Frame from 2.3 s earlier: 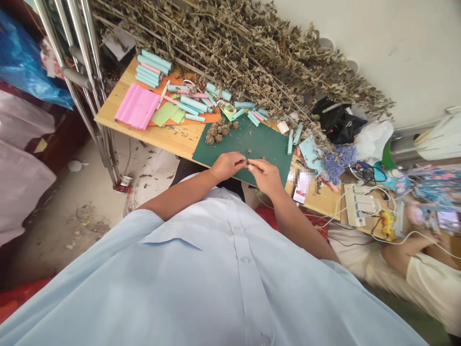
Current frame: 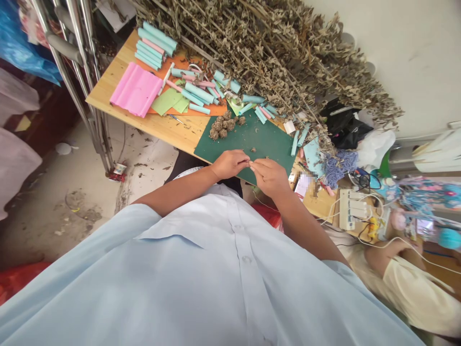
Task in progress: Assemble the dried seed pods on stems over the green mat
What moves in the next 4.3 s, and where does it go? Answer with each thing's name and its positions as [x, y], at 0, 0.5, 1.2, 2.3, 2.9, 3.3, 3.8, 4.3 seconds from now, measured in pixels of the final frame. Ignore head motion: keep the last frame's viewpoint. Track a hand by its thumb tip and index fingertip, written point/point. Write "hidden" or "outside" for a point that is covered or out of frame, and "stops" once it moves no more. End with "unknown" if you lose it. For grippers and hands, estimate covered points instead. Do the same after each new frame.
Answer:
right hand: [253, 168]/[245, 166] [253, 165]/[246, 167] [253, 163]/[246, 165] [250, 168]/[245, 161] [252, 167]/[246, 160] [252, 166]/[247, 160] [250, 168]/[248, 157] [250, 168]/[248, 155]

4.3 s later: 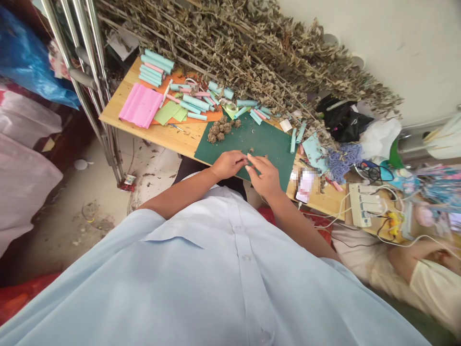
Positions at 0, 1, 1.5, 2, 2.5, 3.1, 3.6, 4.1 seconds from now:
pink paper tube: [245, 159] [246, 159] [246, 159] [247, 157] [245, 158] [254, 158] [259, 158] [259, 160]
left hand: [246, 161]/[247, 164] [248, 162]/[248, 164] [247, 161]/[247, 165] [247, 162]/[247, 165] [248, 159]/[250, 156] [257, 147]/[256, 148] [258, 144]/[255, 153] [257, 149]/[252, 154]
right hand: [249, 167]/[246, 155] [253, 163]/[248, 154] [250, 169]/[247, 154] [252, 166]/[248, 154] [244, 167]/[247, 156] [255, 163]/[255, 164] [265, 166]/[264, 162] [264, 170]/[262, 165]

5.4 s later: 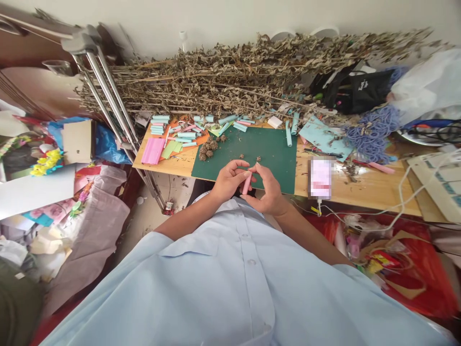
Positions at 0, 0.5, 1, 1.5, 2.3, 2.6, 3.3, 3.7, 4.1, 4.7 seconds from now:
pink paper tube: [247, 183] [248, 180] [249, 181] [248, 180] [246, 178] [246, 177] [243, 173] [240, 174] [235, 174] [217, 174]
left hand: [253, 172]/[248, 166] [253, 170]/[250, 164] [255, 172]/[252, 166] [252, 173]/[251, 165] [250, 176]/[252, 175] [250, 176]/[250, 175] [247, 177]/[248, 172] [244, 179]/[246, 174] [239, 178]/[242, 173] [218, 173]/[222, 170]
right hand: [243, 195]/[257, 166] [244, 194]/[257, 163] [245, 192]/[256, 164] [241, 195]/[258, 161] [241, 191]/[254, 162] [240, 191]/[254, 160] [260, 170]/[262, 154] [245, 172]/[249, 161] [240, 172]/[242, 163] [268, 156]/[262, 153]

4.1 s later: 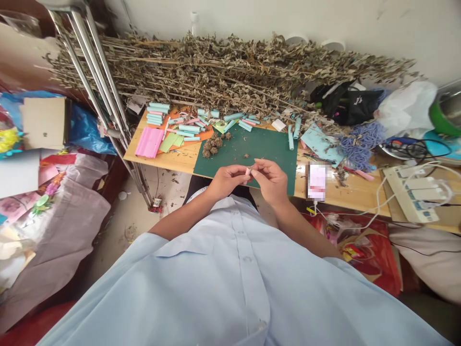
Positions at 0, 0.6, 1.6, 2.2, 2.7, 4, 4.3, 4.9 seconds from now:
pink paper tube: [248, 173] [228, 172] hidden hidden [154, 112] stops
light blue paper tube: [245, 126] [245, 126] [245, 126] [245, 126] [245, 126] hidden [247, 134] [234, 163]
left hand: [253, 177]/[253, 173] [230, 171]/[230, 168] [148, 121]/[153, 122] [152, 119]/[157, 117] [177, 137]/[179, 135] [242, 130]/[244, 131] [250, 135]/[250, 136] [239, 167]/[241, 164]
right hand: [253, 171]/[255, 162] [273, 157]/[267, 154] [255, 160]/[260, 152] [255, 159]/[259, 153] [260, 157]/[260, 157] stops

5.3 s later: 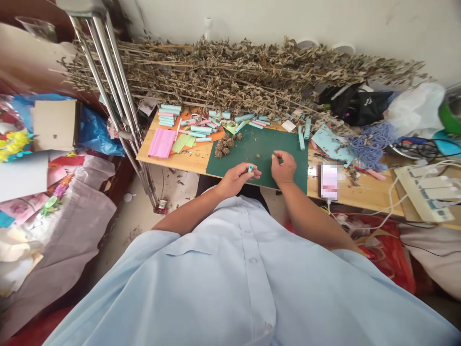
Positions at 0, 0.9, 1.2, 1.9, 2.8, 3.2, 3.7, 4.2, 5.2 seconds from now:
light blue paper tube: [250, 169] [249, 162] [257, 173] [263, 185] [258, 181] [259, 182] [259, 183] [259, 184] [248, 161]
left hand: [257, 173]/[256, 170] [257, 165]/[253, 165] [262, 178]/[263, 174] [272, 191]/[272, 183] [261, 185]/[265, 179] [262, 187]/[267, 181] [263, 189]/[266, 182] [263, 189]/[266, 184] [252, 163]/[251, 164]
right hand: [275, 157]/[273, 154] [248, 176]/[249, 174] [255, 179]/[253, 178] [263, 184]/[258, 186] [256, 183]/[252, 183] [256, 184]/[252, 183] [257, 184]/[252, 184] [258, 185]/[252, 184] [270, 171]/[269, 167]

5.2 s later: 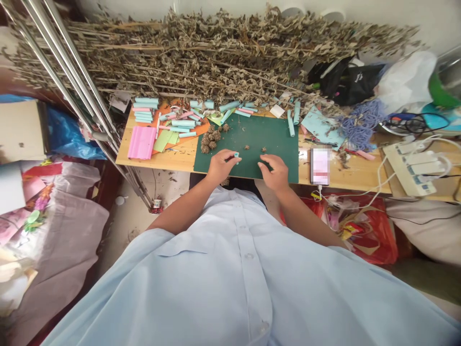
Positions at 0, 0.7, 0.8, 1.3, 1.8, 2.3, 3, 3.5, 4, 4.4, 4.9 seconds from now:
light blue paper tube: [236, 155] [243, 161] [243, 161] [243, 162] stops
left hand: [241, 157]/[240, 158] [246, 164]/[246, 162] [246, 164]/[246, 162] [246, 164]/[247, 161] [247, 164]/[249, 162] stops
right hand: [260, 163]/[259, 159] [260, 153]/[258, 151] [251, 151]/[252, 149] [247, 148]/[245, 149] [249, 162]/[247, 162] [247, 162]/[246, 162] [248, 162]/[245, 165] [251, 163]/[245, 165] [251, 163]/[243, 157] [250, 161]/[246, 159] [250, 162]/[245, 164]

